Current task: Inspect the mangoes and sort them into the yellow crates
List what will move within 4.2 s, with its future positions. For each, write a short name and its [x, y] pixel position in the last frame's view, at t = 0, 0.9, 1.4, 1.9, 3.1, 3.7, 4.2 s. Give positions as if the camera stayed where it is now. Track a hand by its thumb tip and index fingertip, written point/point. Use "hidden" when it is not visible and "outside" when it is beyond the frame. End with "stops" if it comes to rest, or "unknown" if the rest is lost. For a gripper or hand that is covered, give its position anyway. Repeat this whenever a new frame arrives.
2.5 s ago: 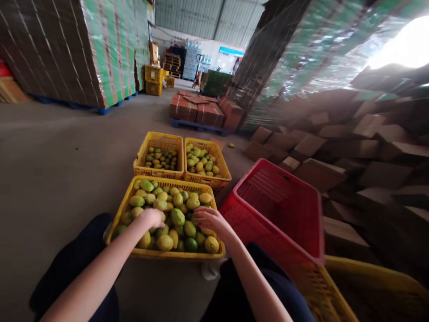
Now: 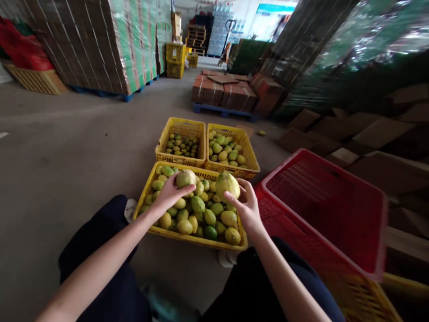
pale green mango: [186, 180] [206, 180] [205, 170] [201, 177] [208, 174] [210, 174] [202, 169]
left hand: [196, 186]/[189, 175] [217, 194]/[210, 168] [205, 168]/[204, 160] [198, 160]/[203, 181] [214, 187]/[211, 161] [210, 189]/[204, 163] [207, 183]/[201, 159]
right hand: [223, 191]/[230, 182] [218, 189]/[232, 172] [218, 184]/[228, 175] unknown

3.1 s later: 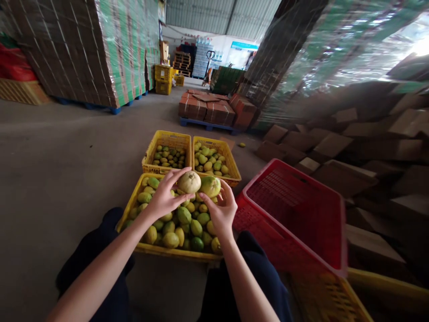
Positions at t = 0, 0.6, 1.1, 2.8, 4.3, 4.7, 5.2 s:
pale green mango: [189, 182] [191, 182] [185, 178] [181, 194] [194, 255] [186, 164] hidden
large yellow-green mango: [210, 186] [210, 186] [201, 192] hidden [249, 194] [242, 199] [199, 220]
left hand: [195, 194]/[192, 170] [192, 196]/[186, 172] [189, 191]/[184, 168] [181, 178]/[188, 188] [203, 243]/[202, 254] [162, 177]/[173, 181] [166, 196]/[168, 197]
right hand: [200, 193]/[215, 180] [205, 193]/[212, 180] [202, 200]/[205, 184] unknown

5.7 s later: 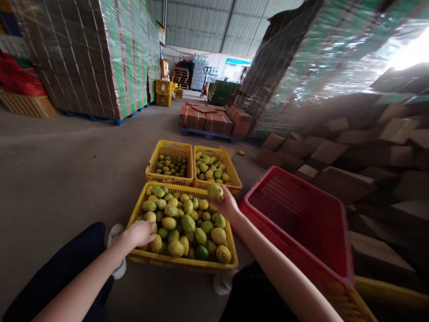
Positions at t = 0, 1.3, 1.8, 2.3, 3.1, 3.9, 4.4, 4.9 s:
blemished green mango: hidden [196, 203] [231, 212] [235, 217] [220, 210] [211, 200] [207, 198] [196, 201]
long yellow mango: hidden hidden hidden hidden [199, 192] [193, 199] [189, 193] [189, 192]
left hand: [157, 238]/[154, 235] [197, 200]/[193, 198] [146, 213]/[149, 213] [182, 215]/[184, 212] [206, 201]/[196, 184] [200, 207]/[197, 190] [195, 200]/[186, 185] unknown
right hand: [220, 185]/[218, 187] [208, 205]/[204, 207] [230, 199]/[228, 203] [236, 206]/[234, 206] [217, 211]/[216, 201] [205, 203]/[210, 188] [199, 205]/[208, 190] [199, 202]/[202, 197]

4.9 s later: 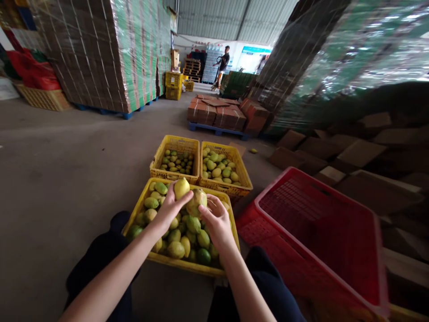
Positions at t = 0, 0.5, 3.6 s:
blemished green mango: [197, 202] [207, 196] [199, 216]
long yellow mango: [188, 193] [187, 192] [178, 208]
right hand: [199, 205]/[204, 198] [202, 207]/[215, 190] [189, 221]/[197, 207]

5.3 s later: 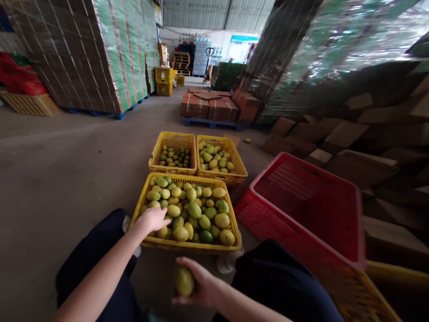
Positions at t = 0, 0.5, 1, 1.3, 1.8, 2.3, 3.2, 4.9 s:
long green mango: [161, 182] [161, 182] [161, 182] [165, 181] [173, 179] [216, 209] [230, 204] [221, 194]
left hand: [170, 221]/[168, 214] [173, 219]/[171, 210] [168, 223]/[166, 219] [167, 190]/[168, 188] [173, 184]/[171, 181] [172, 203]/[169, 202] [176, 196]/[173, 200] [161, 208]/[165, 208]

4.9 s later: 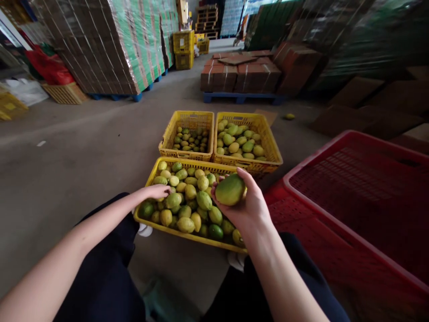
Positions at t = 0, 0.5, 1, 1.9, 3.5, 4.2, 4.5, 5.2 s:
long green mango: [230, 190] [241, 189] [238, 191] [220, 184] [192, 184] [197, 181] [188, 178] [163, 170]
round yellow mango: hidden hidden [189, 170] [198, 181] hidden [175, 178] [184, 185] [172, 194]
left hand: [168, 195]/[172, 196] [189, 190]/[191, 185] [192, 176]/[188, 169] [199, 198]/[199, 167] unknown
right hand: [235, 169]/[234, 173] [249, 171]/[247, 174] [231, 176]/[239, 176] [219, 193]/[221, 161] [209, 168]/[197, 171] [212, 164]/[203, 167] [182, 177]/[188, 164] [166, 201]/[165, 181]

